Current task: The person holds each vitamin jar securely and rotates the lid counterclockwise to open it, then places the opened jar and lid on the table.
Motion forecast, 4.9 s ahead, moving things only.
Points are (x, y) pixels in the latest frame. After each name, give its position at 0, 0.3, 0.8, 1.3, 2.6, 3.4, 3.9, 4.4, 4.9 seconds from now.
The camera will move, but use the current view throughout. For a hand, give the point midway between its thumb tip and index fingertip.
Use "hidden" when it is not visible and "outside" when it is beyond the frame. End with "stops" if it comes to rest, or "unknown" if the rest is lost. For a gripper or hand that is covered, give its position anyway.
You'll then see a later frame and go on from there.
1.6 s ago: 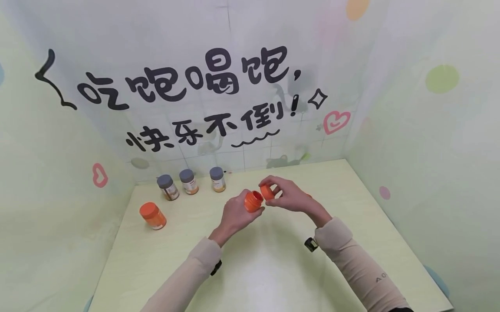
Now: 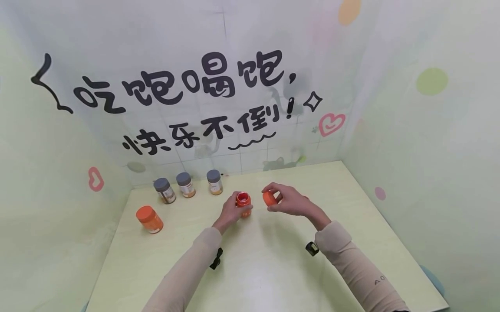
orange jar lid: (269, 198) (269, 199) (267, 196) (267, 196) (262, 205) stops
left hand: (240, 199) (240, 199) (234, 204) (218, 206) (170, 213) (137, 219) (134, 218) (133, 213) (135, 212)

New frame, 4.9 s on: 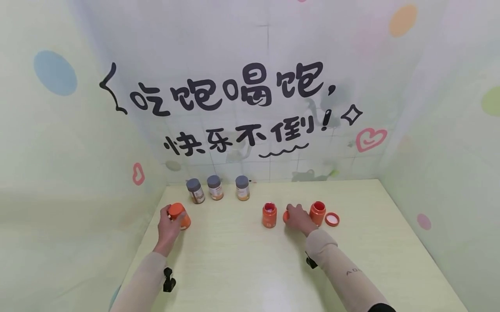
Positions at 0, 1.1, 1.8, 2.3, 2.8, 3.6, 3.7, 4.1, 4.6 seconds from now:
orange vitamin jar with foil seal: (183, 220) (184, 224) (187, 219) (209, 219) (235, 220) (263, 230) (265, 228) (268, 226) (263, 231)
orange jar lid: (176, 210) (177, 214) (184, 206) (212, 205) (241, 211) (269, 226) (270, 225) (273, 225) (270, 222)
left hand: (169, 208) (174, 218) (182, 208) (210, 208) (237, 220) (257, 229) (259, 227) (263, 225) (264, 231)
right hand: (280, 215) (279, 215) (280, 212) (273, 207) (262, 211) (261, 220) (263, 218) (265, 216) (261, 221)

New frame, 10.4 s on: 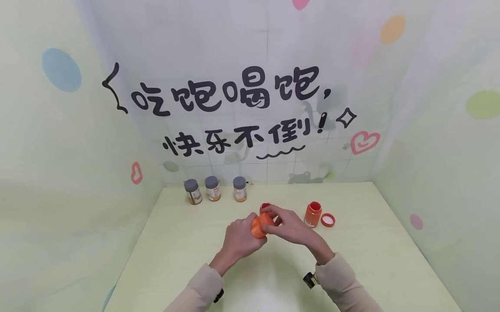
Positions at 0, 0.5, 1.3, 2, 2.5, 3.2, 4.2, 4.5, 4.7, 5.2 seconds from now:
orange vitamin jar with foil seal: (257, 229) (258, 229) (258, 227) (253, 224) (238, 211) (231, 213) stops
orange jar lid: (266, 221) (266, 223) (268, 220) (269, 218) (270, 221) (272, 222) (255, 211) (246, 207) (243, 209) (241, 217)
left hand: (255, 230) (256, 230) (257, 229) (251, 225) (238, 207) (226, 207) (218, 219) (203, 218) (195, 217) (184, 215)
right hand: (254, 221) (257, 217) (257, 221) (259, 220) (260, 222) (260, 224) (245, 211) (237, 207) (234, 211) (235, 219)

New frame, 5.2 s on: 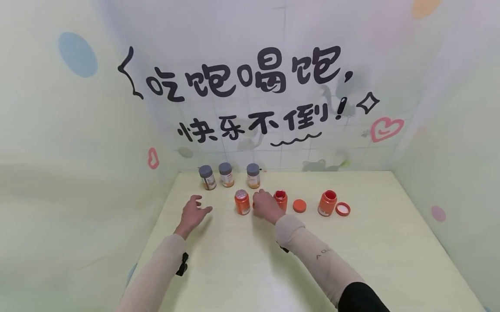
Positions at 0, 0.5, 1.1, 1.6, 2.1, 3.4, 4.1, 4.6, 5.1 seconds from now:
gray-lidded vitamin jar with white label: (207, 178) (207, 178) (207, 178) (207, 178) (208, 178) (209, 185) (208, 197) (206, 200) (223, 207)
left hand: (199, 202) (194, 203) (197, 196) (198, 187) (200, 183) (201, 175) (203, 193) (204, 188) (226, 202)
right hand: (248, 207) (247, 207) (289, 190) (285, 205) (289, 204) (297, 197) (279, 191) (269, 192) (258, 193)

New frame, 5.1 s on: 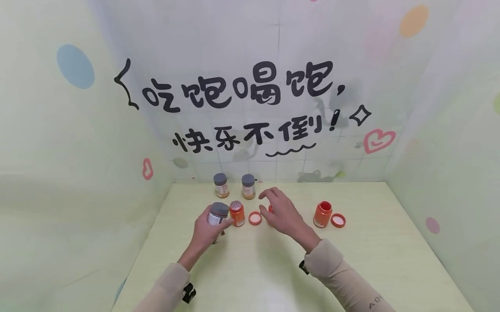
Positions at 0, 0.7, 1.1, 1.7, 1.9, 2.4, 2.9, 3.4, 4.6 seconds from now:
gray-lidded vitamin jar with white label: (217, 217) (240, 224) (256, 225) (276, 224) (278, 224) (280, 223) (276, 220) (278, 222) (278, 224)
left hand: (220, 212) (238, 226) (251, 227) (270, 221) (274, 223) (272, 222) (271, 223) (271, 223) (276, 225)
right hand: (252, 202) (234, 215) (250, 221) (276, 217) (278, 218) (276, 219) (272, 217) (273, 215) (273, 222)

